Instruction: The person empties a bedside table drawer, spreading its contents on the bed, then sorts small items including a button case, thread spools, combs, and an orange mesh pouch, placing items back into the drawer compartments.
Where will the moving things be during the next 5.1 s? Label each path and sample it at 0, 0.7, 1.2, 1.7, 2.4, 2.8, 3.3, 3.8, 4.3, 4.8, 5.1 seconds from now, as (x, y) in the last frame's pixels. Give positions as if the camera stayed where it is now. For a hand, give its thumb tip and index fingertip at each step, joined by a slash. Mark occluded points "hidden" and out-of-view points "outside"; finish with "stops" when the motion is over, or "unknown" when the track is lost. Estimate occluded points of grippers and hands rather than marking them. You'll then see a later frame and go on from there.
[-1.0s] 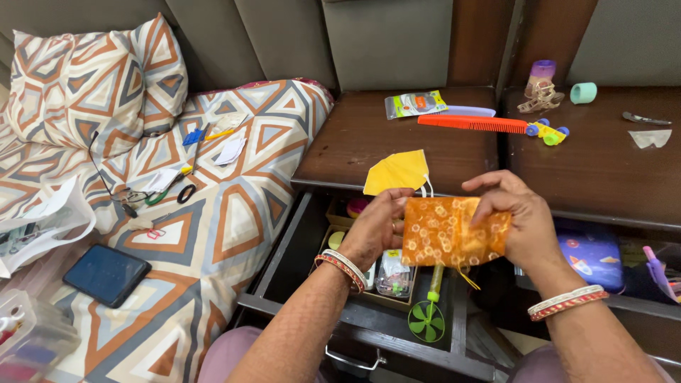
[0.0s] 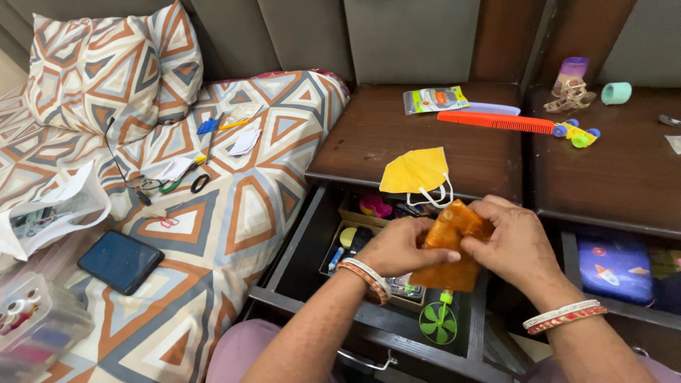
orange patterned cloth pouch: (453, 247) (457, 194) (514, 179) (467, 213) (439, 252) (425, 247) (436, 240) (447, 232) (459, 224) stops
yellow face mask: (415, 171) (417, 165) (426, 162) (461, 181) (416, 230) (444, 237) (444, 235) stops
red-orange comb: (496, 121) (496, 121) (496, 121) (496, 121) (496, 121) (496, 121) (496, 121) (496, 121) (496, 121) (492, 125) (483, 128)
left hand: (448, 256)/(447, 237) (427, 186)/(421, 179) (413, 174)/(408, 170) (458, 207)/(454, 196) (439, 247)/(409, 192) (423, 256)/(410, 239) (462, 215)/(458, 210) (466, 240)/(461, 200) (455, 199)/(442, 202) (440, 155)/(430, 167) (440, 154)/(431, 166)
right hand: (471, 241)/(470, 217) (469, 206)/(476, 193) (527, 177)/(530, 160) (468, 208)/(484, 190) (450, 259)/(441, 239) (467, 225)/(469, 203) (512, 187)/(516, 177) (508, 184)/(513, 172) (508, 173)/(512, 164) (479, 135)/(498, 104) (478, 141)/(487, 128)

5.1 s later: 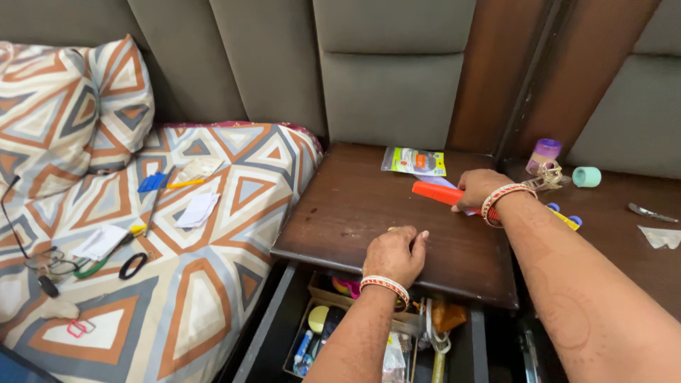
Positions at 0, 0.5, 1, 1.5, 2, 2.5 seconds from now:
red-orange comb: (460, 198) (483, 208) (575, 243) (471, 325) (422, 357) (416, 364)
lavender comb: (452, 186) (456, 193) (524, 204) (383, 274) outside outside
small green and silver packet: (414, 162) (401, 167) (394, 185) stops
left hand: (425, 234)/(413, 244) (422, 230)/(413, 239) (421, 230)/(410, 237) (370, 238)/(356, 232) (413, 309)/(420, 312) (424, 328)/(414, 330)
right hand: (456, 212)/(463, 198) (463, 203)/(471, 203) (552, 225)/(570, 209) (467, 310)/(464, 288) (420, 337)/(419, 315) (433, 367)/(436, 344)

